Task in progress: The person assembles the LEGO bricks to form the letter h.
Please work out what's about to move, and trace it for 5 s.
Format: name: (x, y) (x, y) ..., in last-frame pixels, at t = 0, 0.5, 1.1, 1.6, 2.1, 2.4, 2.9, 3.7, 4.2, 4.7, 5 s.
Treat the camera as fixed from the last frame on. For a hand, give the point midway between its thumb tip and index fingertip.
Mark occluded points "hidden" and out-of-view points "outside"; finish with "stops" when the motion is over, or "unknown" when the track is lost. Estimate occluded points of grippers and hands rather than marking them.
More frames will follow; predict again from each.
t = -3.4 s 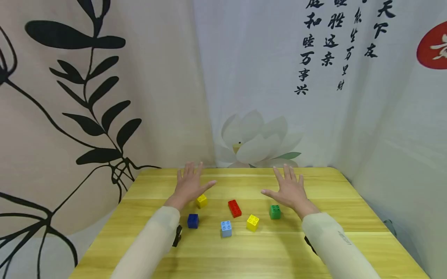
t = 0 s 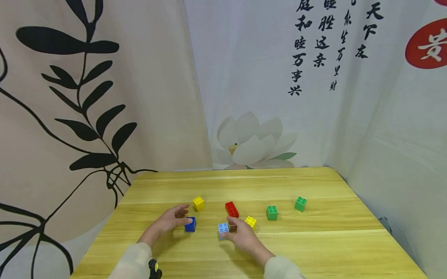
dark blue square brick: (191, 224) (191, 224) (191, 224) (190, 224) (190, 224) (189, 222) (194, 217) (207, 216) (215, 218) (218, 222) (219, 223)
left hand: (186, 212) (185, 217) (185, 221) (184, 221) (184, 221) (184, 219) (189, 214) (201, 212) (209, 215) (212, 219) (214, 221)

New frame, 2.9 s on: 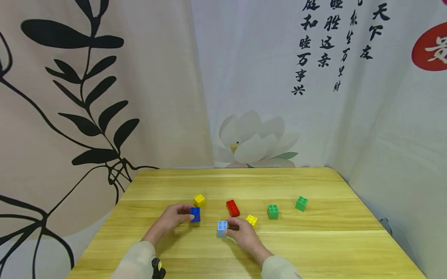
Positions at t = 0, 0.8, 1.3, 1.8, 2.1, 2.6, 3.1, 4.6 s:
dark blue square brick: (196, 215) (208, 214) (216, 216) (220, 220) stops
left hand: (190, 212) (203, 210) (211, 213) (214, 217) stops

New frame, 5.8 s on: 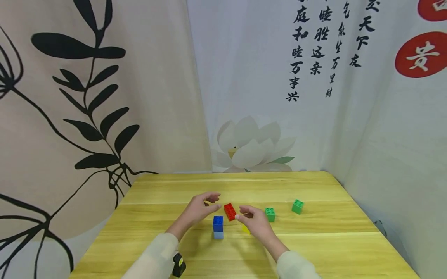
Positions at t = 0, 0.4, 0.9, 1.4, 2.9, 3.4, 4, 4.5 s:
left hand: (217, 199) (233, 195) (247, 203) (247, 218) (244, 225) stops
right hand: (233, 211) (255, 200) (269, 200) (273, 206) (268, 210) stops

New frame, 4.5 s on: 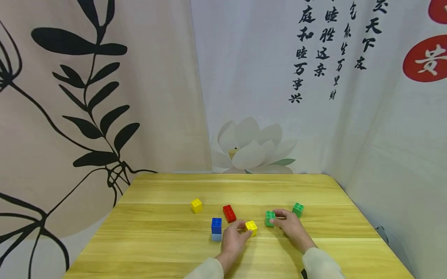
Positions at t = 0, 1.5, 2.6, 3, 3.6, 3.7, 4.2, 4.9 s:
yellow square brick: (251, 228) (257, 230) (259, 233) stops
green square brick: (270, 219) (266, 216) (262, 222) stops
right hand: (268, 215) (263, 213) (257, 219) stops

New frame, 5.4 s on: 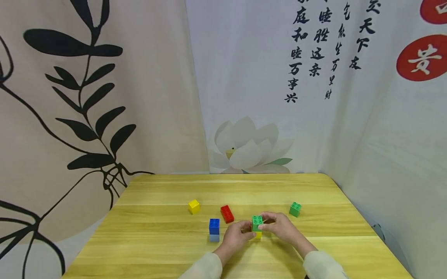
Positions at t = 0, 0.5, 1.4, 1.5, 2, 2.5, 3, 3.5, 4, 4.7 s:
left hand: (251, 229) (251, 229) (251, 226) (251, 224) (248, 207) (235, 191) (221, 188) (211, 193) (206, 199) (204, 215)
right hand: (253, 221) (253, 221) (256, 219) (256, 218) (259, 206) (256, 197) (253, 189) (242, 185) (232, 188) (223, 201)

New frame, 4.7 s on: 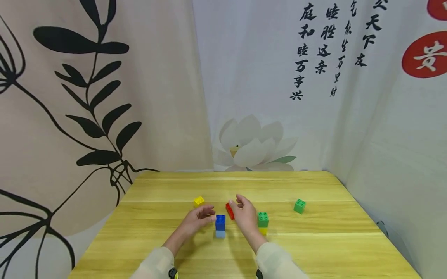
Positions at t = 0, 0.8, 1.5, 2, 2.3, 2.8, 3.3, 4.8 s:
red rectangular brick: (230, 211) (230, 211) (232, 209) (232, 209) (232, 209) (231, 209) (232, 210) (238, 188)
left hand: (211, 211) (214, 218) (214, 220) (214, 221) (214, 222) (214, 219) (215, 220) (218, 218)
right hand: (229, 197) (230, 207) (231, 211) (231, 213) (230, 213) (230, 214) (231, 215) (238, 191)

